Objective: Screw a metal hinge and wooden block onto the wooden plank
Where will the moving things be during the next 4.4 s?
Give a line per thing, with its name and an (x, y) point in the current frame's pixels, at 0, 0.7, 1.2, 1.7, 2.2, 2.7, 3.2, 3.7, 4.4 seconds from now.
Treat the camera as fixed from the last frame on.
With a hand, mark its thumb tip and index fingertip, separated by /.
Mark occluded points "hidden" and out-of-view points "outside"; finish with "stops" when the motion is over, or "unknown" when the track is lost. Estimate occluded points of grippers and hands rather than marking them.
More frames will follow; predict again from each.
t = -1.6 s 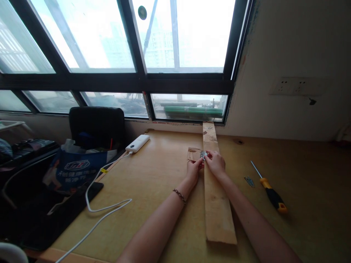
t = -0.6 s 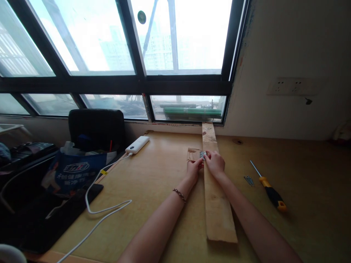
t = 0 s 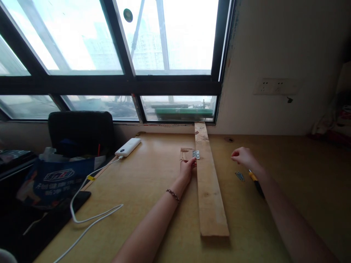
small metal screw: hidden (230, 166) (196, 151) (195, 152) (195, 152) hidden hidden hidden hidden
small metal screw: hidden hidden hidden hidden hidden hidden (239, 175) (213, 156) (197, 152)
right hand: (231, 158)/(230, 158) (230, 166)/(231, 165) (196, 149)/(197, 149) (195, 150)/(195, 150) (195, 151)/(195, 151) (229, 156)/(229, 156) (240, 175)/(240, 175) (213, 153)/(213, 155) (199, 150)/(199, 150)

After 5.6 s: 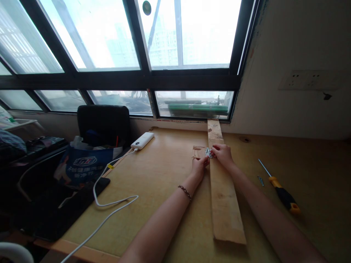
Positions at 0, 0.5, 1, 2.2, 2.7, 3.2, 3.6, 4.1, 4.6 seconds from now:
black and yellow screwdriver: (280, 190) (280, 190) (280, 190) (282, 187) (229, 189) (169, 114) (187, 141) (189, 146) (189, 145)
small wooden block: (200, 153) (199, 154) (199, 156) (201, 159) (200, 160) (201, 158) (200, 156) stops
left hand: (209, 156)/(208, 155) (209, 156)/(207, 156) (207, 158)/(206, 158) (213, 168)/(215, 167) (226, 179)/(233, 175) (178, 119)/(170, 119) (194, 147)/(189, 146) (199, 150)/(192, 148) (198, 150)/(192, 148)
right hand: (212, 148)/(210, 151) (212, 150)/(211, 151) (212, 151)/(211, 150) (272, 172)/(275, 175) (228, 159)/(219, 160) (205, 163)/(204, 139) (204, 162)/(207, 139) (204, 161)/(209, 139) (207, 161)/(208, 146)

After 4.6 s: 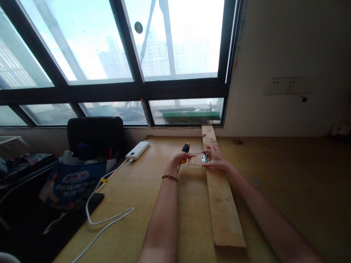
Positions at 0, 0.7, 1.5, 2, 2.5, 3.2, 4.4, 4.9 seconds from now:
black and yellow screwdriver: (184, 152) (179, 132) (190, 135) (190, 135) (190, 135) (192, 135) (195, 135) (197, 133)
left hand: (194, 156)/(188, 154) (184, 125)/(182, 128) (198, 131)/(192, 133) (198, 131)/(193, 133) (198, 130)/(193, 133) (201, 131)/(196, 133) (205, 134)/(197, 136) (203, 135)/(196, 129)

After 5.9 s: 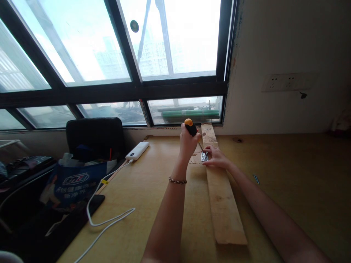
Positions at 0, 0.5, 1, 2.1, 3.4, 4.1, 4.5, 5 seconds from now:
left hand: (197, 134)/(192, 126) (197, 134)/(191, 126) (197, 133)/(191, 125) (198, 132)/(190, 126) (202, 133)/(194, 127) (206, 136)/(195, 135) (204, 136)/(198, 131) (205, 133)/(195, 134)

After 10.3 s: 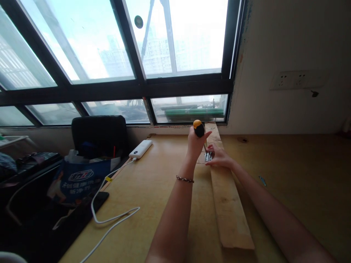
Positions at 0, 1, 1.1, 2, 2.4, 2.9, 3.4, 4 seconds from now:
black and yellow screwdriver: (201, 134) (202, 129) (203, 130) (205, 134) (204, 136) (203, 131) (191, 127) (190, 127)
left hand: (211, 132)/(200, 131) (203, 131)/(205, 133) (206, 132)/(205, 133) (211, 140)/(206, 131) (209, 140)/(209, 133) (213, 133)/(205, 128) (201, 127)/(193, 124) (199, 128)/(192, 124)

